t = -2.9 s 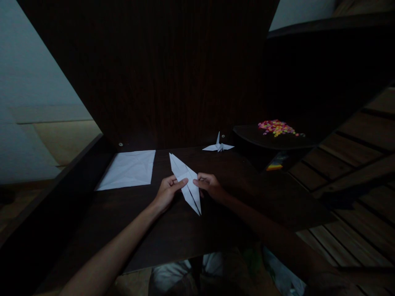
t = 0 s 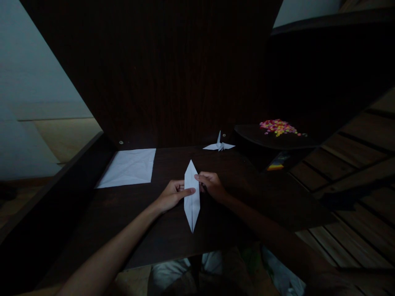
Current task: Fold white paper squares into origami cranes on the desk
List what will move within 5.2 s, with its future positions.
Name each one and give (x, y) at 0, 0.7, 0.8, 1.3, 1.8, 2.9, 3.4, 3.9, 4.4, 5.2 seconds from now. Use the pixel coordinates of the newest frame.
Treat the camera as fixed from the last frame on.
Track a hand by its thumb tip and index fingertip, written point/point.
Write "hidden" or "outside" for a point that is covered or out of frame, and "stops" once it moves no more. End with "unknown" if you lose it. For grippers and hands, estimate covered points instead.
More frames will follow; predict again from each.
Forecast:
partly folded white origami paper: (192, 195) (189, 179) stops
left hand: (197, 191)/(201, 188) (188, 178)/(189, 181) (188, 178)/(189, 181) (189, 179)/(191, 181) (187, 179)/(185, 167) (185, 181)/(182, 170) (186, 181)/(187, 172) (189, 181)/(188, 171) (189, 181)/(189, 172) (188, 181)/(182, 173)
right hand: (195, 176)/(200, 186) (192, 179)/(196, 186) (192, 179)/(196, 186) (193, 177)/(197, 182) (194, 178)/(196, 167) (195, 177)/(200, 171) (196, 178)/(194, 170) (193, 181)/(194, 175) stops

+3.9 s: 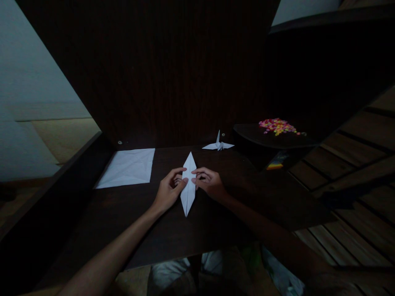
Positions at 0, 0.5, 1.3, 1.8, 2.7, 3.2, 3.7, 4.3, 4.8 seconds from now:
left hand: (188, 180)/(187, 171) (189, 181)/(188, 171) (187, 181)/(181, 173) (189, 184)/(193, 181) (191, 184)/(193, 183) (186, 182)/(185, 178) (182, 180)/(182, 179) (190, 183)/(187, 181) (192, 187)/(186, 181)
right hand: (193, 180)/(193, 175) (194, 180)/(192, 176) (193, 181)/(190, 176) (191, 186)/(189, 174) (192, 182)/(200, 180) (194, 180)/(201, 177) (192, 179)/(193, 180) (194, 185)/(194, 183) (193, 186)/(195, 186)

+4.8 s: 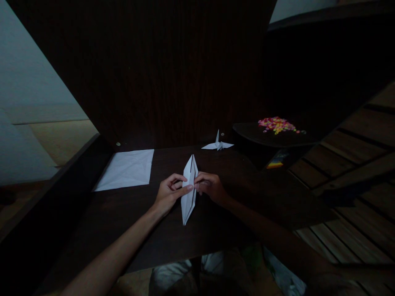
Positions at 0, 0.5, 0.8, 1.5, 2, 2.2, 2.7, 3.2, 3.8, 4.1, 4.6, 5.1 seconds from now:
partly folded white origami paper: (189, 188) (190, 189) (191, 188) (190, 182) (190, 182) (189, 183) (190, 184) (188, 180) (187, 173) (189, 178) stops
left hand: (192, 189)/(186, 182) (188, 182)/(181, 181) (186, 183)/(187, 179) (185, 187)/(185, 172) (186, 187)/(186, 174) (186, 186)/(185, 175) (186, 182)/(180, 175) (188, 187)/(188, 171) (183, 186)/(190, 176) (186, 183)/(186, 175) (185, 187)/(189, 182) (183, 184)/(187, 181)
right hand: (193, 187)/(195, 187) (194, 180)/(200, 175) (195, 180)/(195, 179) (197, 184)/(193, 176) (197, 184)/(193, 177) (195, 185)/(192, 178) (193, 180)/(197, 173) (193, 185)/(190, 176) (196, 182)/(190, 180) (195, 180)/(194, 178) (194, 179)/(193, 176) (195, 179)/(188, 177)

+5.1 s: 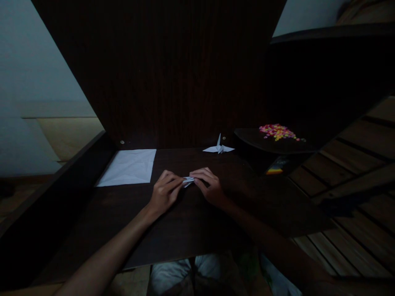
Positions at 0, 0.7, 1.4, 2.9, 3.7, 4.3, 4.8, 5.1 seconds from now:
partly folded white origami paper: (189, 181) (189, 192) (187, 188) (190, 172) (189, 180) (190, 183) (190, 188) (190, 192)
left hand: (184, 184)/(188, 181) (192, 192)/(194, 189) (188, 183)/(190, 182) (187, 182)/(187, 181) (188, 186)/(183, 194) (189, 186)/(187, 189) (191, 187)/(191, 187) (192, 190)/(189, 192)
right hand: (195, 180)/(189, 177) (198, 182)/(196, 189) (193, 182)/(193, 186) (199, 178)/(196, 178) (192, 184)/(196, 188) (191, 182)/(194, 189) (192, 185)/(198, 194) (191, 184)/(195, 191)

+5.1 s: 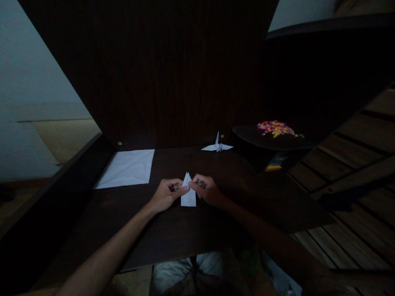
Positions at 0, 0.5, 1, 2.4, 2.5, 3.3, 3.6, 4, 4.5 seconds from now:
partly folded white origami paper: (188, 192) (188, 195) (191, 193) (186, 176) (188, 177) (190, 189) (190, 191) (190, 189) (187, 192)
left hand: (190, 189)/(188, 192) (189, 184)/(189, 187) (191, 189)/(191, 187) (186, 184)/(182, 171) (187, 186)/(182, 169) (188, 186)/(181, 169) (187, 186)/(181, 169) (189, 185)/(191, 184) (189, 188)/(190, 185)
right hand: (189, 184)/(194, 190) (189, 184)/(193, 189) (190, 181)/(193, 186) (191, 181)/(193, 173) (194, 177)/(193, 172) (191, 184)/(190, 173) (191, 185)/(191, 177) (193, 184)/(193, 182) (197, 179)/(195, 178)

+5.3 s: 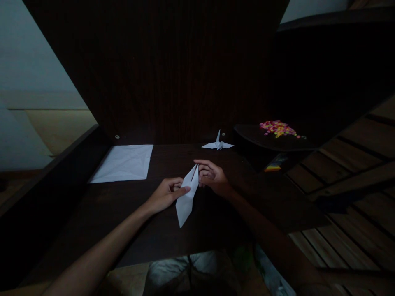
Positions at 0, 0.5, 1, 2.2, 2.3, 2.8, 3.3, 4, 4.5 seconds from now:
partly folded white origami paper: (186, 195) (185, 192) (184, 192) (183, 187) (181, 184) (190, 186) (190, 199) (192, 205) (193, 205)
left hand: (191, 189)/(190, 191) (189, 186)/(189, 187) (189, 186)/(190, 185) (187, 183)/(187, 180) (186, 180)/(184, 178) (180, 175)/(181, 177) (178, 182)/(180, 174) (182, 188)/(178, 169) (181, 187)/(174, 175)
right hand: (197, 180)/(194, 163) (197, 178)/(199, 163) (199, 177)/(199, 176) (195, 177)/(197, 166) (192, 182)/(193, 173) (192, 181)/(195, 183) (191, 188)/(196, 190) stops

